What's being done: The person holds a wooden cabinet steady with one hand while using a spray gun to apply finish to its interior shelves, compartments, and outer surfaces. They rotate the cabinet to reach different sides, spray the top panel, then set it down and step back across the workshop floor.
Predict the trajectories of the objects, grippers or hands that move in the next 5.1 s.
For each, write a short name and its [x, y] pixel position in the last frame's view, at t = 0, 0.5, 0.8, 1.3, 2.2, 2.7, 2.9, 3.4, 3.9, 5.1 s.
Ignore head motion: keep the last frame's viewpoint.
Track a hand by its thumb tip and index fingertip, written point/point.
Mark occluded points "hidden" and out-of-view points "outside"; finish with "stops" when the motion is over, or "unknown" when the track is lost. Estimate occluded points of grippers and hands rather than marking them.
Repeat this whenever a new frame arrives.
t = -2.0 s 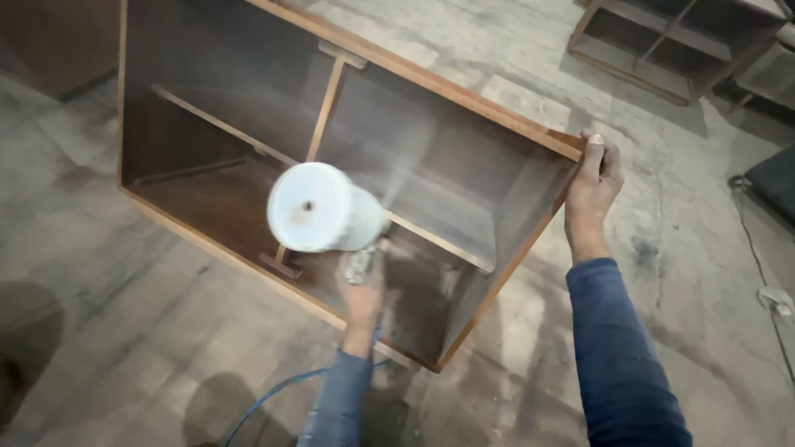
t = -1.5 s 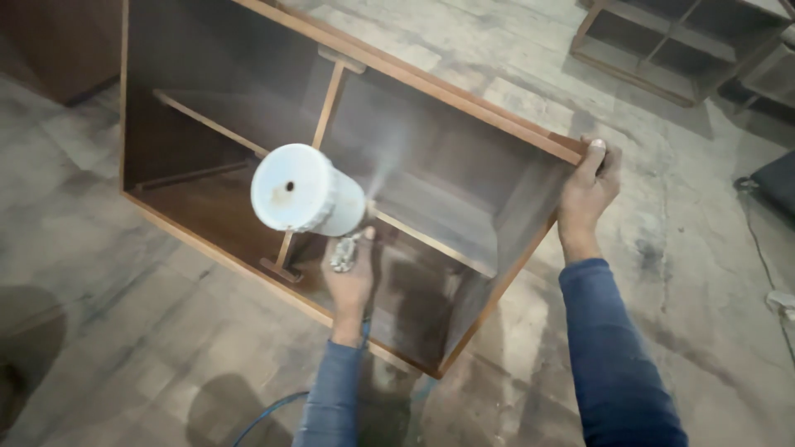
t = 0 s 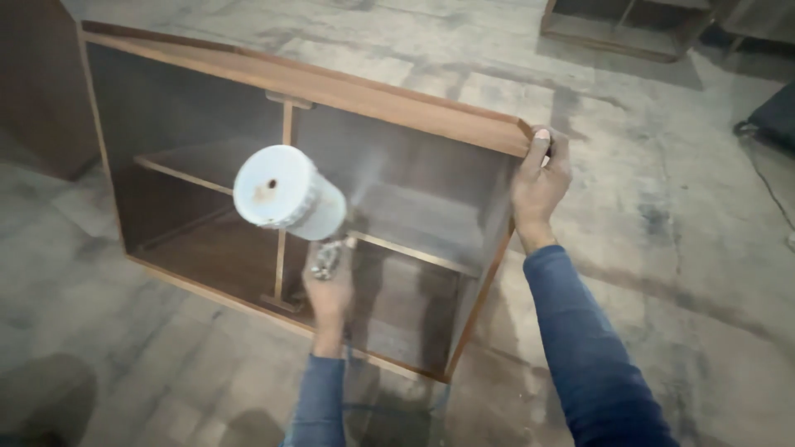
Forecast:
spray gun with white cup: [306, 211] [383, 216] [301, 200] [356, 212] [309, 187] [381, 184] [327, 151] [399, 159] [327, 139] [328, 133]
wooden cabinet with shelves: [304, 201] [311, 196] [316, 196] [312, 197] [321, 196] [315, 193] [322, 190] [317, 191] [318, 195] [309, 190]
left hand: [356, 244]/[345, 233] [412, 260]/[404, 246] [342, 237]/[329, 229] [387, 256]/[379, 247] [329, 231]/[312, 216] [388, 242]/[381, 237] [338, 208]/[325, 189] [397, 221]/[393, 201] [313, 198]/[297, 165] [322, 204]/[318, 187]
right hand: [543, 133]/[535, 131] [552, 136]/[536, 134] [553, 140]/[538, 137] [547, 142]/[534, 139] [547, 146]/[537, 139] [541, 145]/[531, 138] [543, 145]/[533, 137] [528, 146]/[520, 140] [527, 147]/[518, 141] [522, 138]/[514, 135]

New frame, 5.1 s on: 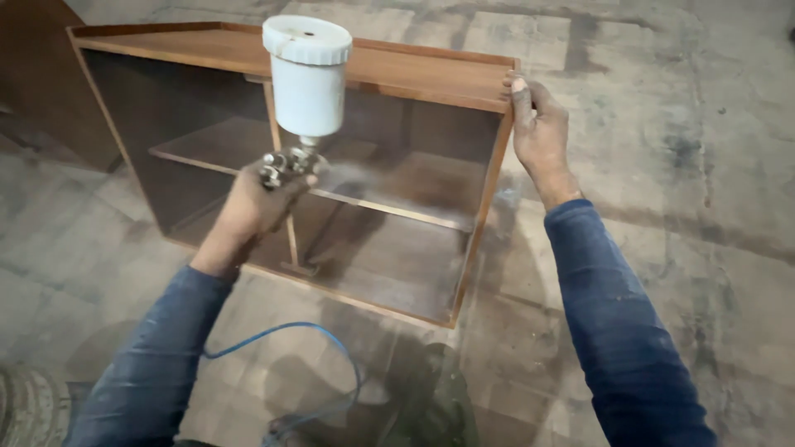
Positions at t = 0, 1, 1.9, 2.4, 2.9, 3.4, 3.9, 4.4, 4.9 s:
spray gun with white cup: [306, 106] [264, 106] [231, 294] [277, 317] [277, 351] [207, 344] outside [120, 339] [190, 398]
wooden cabinet with shelves: [301, 168] [305, 169] [315, 184] [319, 191] [318, 193] [327, 191] [324, 188] [321, 189] [297, 191]
left hand: [309, 180]/[305, 163] [265, 186]/[257, 163] [283, 340]/[267, 331] [328, 362]/[325, 378] [325, 391]/[321, 387] [275, 372]/[280, 367] [102, 283]/[106, 297] [200, 373]/[207, 357] [251, 440]/[259, 426]
right hand: [517, 83]/[511, 80] [517, 82]/[510, 82] [526, 86]/[517, 87] [536, 91]/[526, 91] [540, 94]/[528, 95] [552, 108]/[539, 111] [557, 113]/[539, 113] [547, 95]/[534, 101] [521, 78]/[510, 80]

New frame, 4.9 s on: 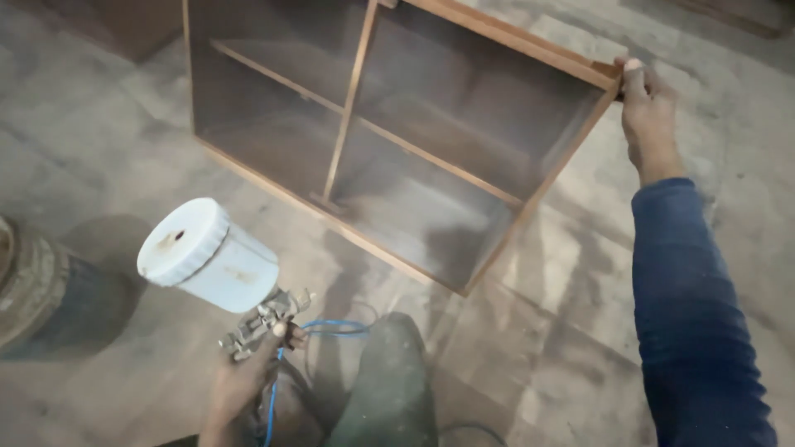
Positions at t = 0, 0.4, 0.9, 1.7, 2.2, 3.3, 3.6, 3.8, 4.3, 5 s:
spray gun with white cup: [231, 276] [254, 235] [362, 133] [366, 104] [382, 102] [419, 81] [397, 98] [374, 101] [410, 106] [447, 116]
wooden cabinet with shelves: [366, 114] [365, 109] [377, 103] [381, 92] [375, 91] [367, 96] [372, 100] [372, 100] [369, 95] [365, 102]
left hand: [280, 328]/[286, 319] [294, 294]/[301, 287] [385, 187]/[396, 178] [392, 161]/[400, 151] [405, 151]/[419, 146] [428, 135]/[428, 126] [404, 156]/[411, 158] [380, 162]/[383, 170] [408, 166]/[415, 158] [435, 169]/[441, 150]
right hand: [632, 60]/[615, 60] [635, 63]/[633, 80] [673, 83]/[679, 87] [673, 75]/[678, 78] [666, 75]/[667, 79] [661, 78]/[669, 80] [663, 81]/[667, 85] [661, 81]/[665, 86] [656, 84]/[660, 84] [653, 81]/[659, 85]

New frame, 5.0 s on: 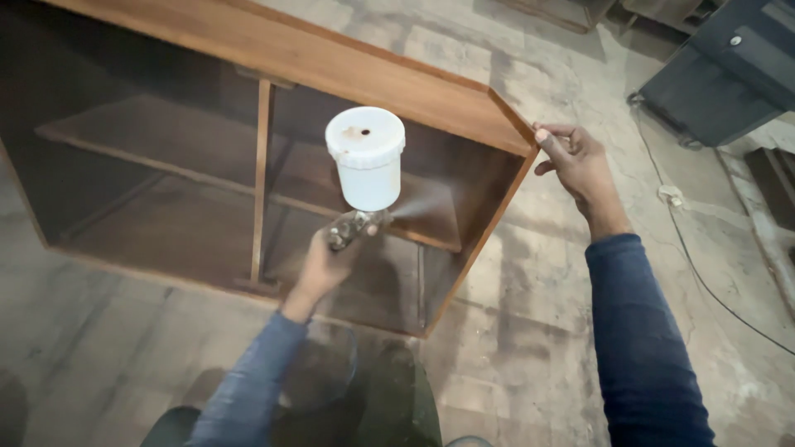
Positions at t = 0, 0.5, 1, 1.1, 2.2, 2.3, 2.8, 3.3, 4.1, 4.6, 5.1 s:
spray gun with white cup: [366, 180] [341, 192] [356, 183] [363, 185] [444, 199] [419, 237] [308, 343] [330, 261] [342, 262] [343, 254] [315, 282]
wooden cabinet with shelves: [266, 171] [267, 172] [264, 170] [267, 173] [304, 169] [305, 175] [304, 194] [302, 186] [297, 185] [290, 185] [284, 188]
left hand: [365, 236]/[366, 215] [341, 260]/[350, 238] [389, 222]/[389, 212] [384, 228]/[382, 216] [432, 257]/[427, 234] [409, 301]/[410, 278] [345, 386]/[343, 380] [356, 297]/[355, 294] [354, 305]/[354, 297] [353, 294]/[353, 281] [319, 329]/[319, 324]
right hand: [541, 133]/[542, 132] [542, 131]/[544, 129] [541, 132]/[543, 130] [541, 132]/[542, 129] [553, 125]/[546, 124] [550, 123]/[545, 128] [562, 118]/[552, 120] [574, 109]/[559, 110] [572, 111]/[559, 112] [572, 112]/[558, 113] [566, 112]/[554, 109]

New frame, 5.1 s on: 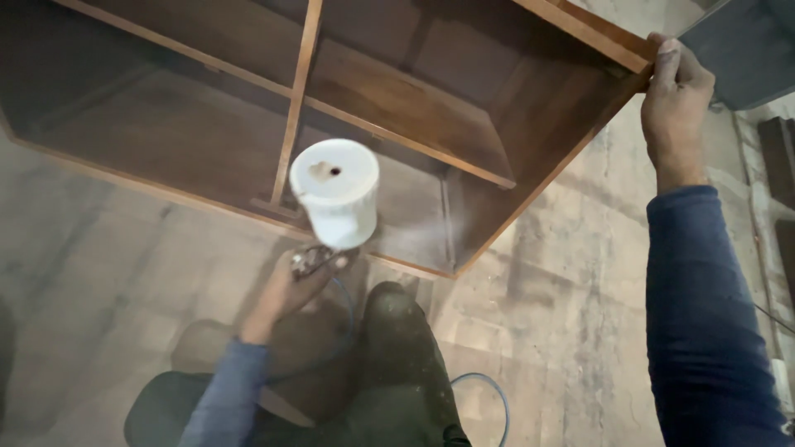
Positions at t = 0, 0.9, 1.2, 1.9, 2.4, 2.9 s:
spray gun with white cup: [338, 212] [410, 194] [406, 210] [404, 195] [347, 208] [355, 204]
wooden cabinet with shelves: [306, 97] [303, 88] [305, 92] [296, 90] [298, 87] [317, 82]
left hand: [340, 264]/[340, 257] [392, 236]/[384, 217] [379, 253]/[374, 232] [389, 237]/[377, 216] [377, 240]/[375, 231] [372, 243]/[361, 230]
right hand: [672, 46]/[652, 39] [673, 42]/[654, 34] [670, 42]/[652, 33] [663, 35]/[643, 30] [668, 28]/[648, 27] [669, 23]/[648, 20]

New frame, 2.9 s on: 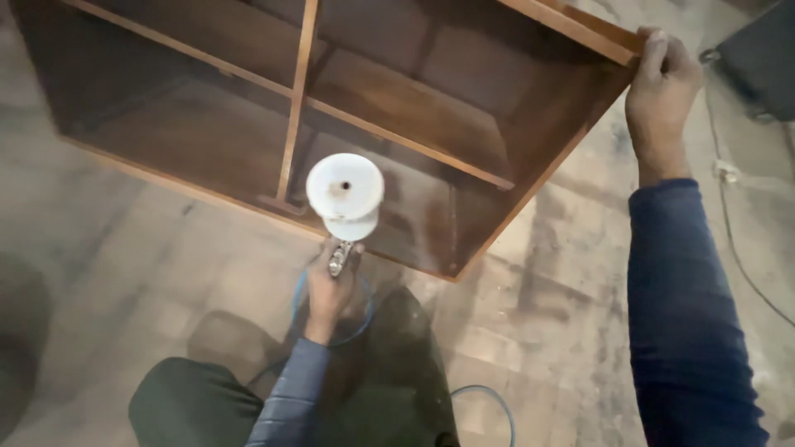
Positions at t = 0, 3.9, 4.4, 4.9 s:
spray gun with white cup: [348, 212] [237, 213] [316, 191] [299, 187]
wooden cabinet with shelves: [313, 94] hidden hidden [260, 63]
left hand: [363, 251]/[353, 239] [275, 242]/[268, 239] [325, 231]/[320, 220] [305, 229]/[299, 217]

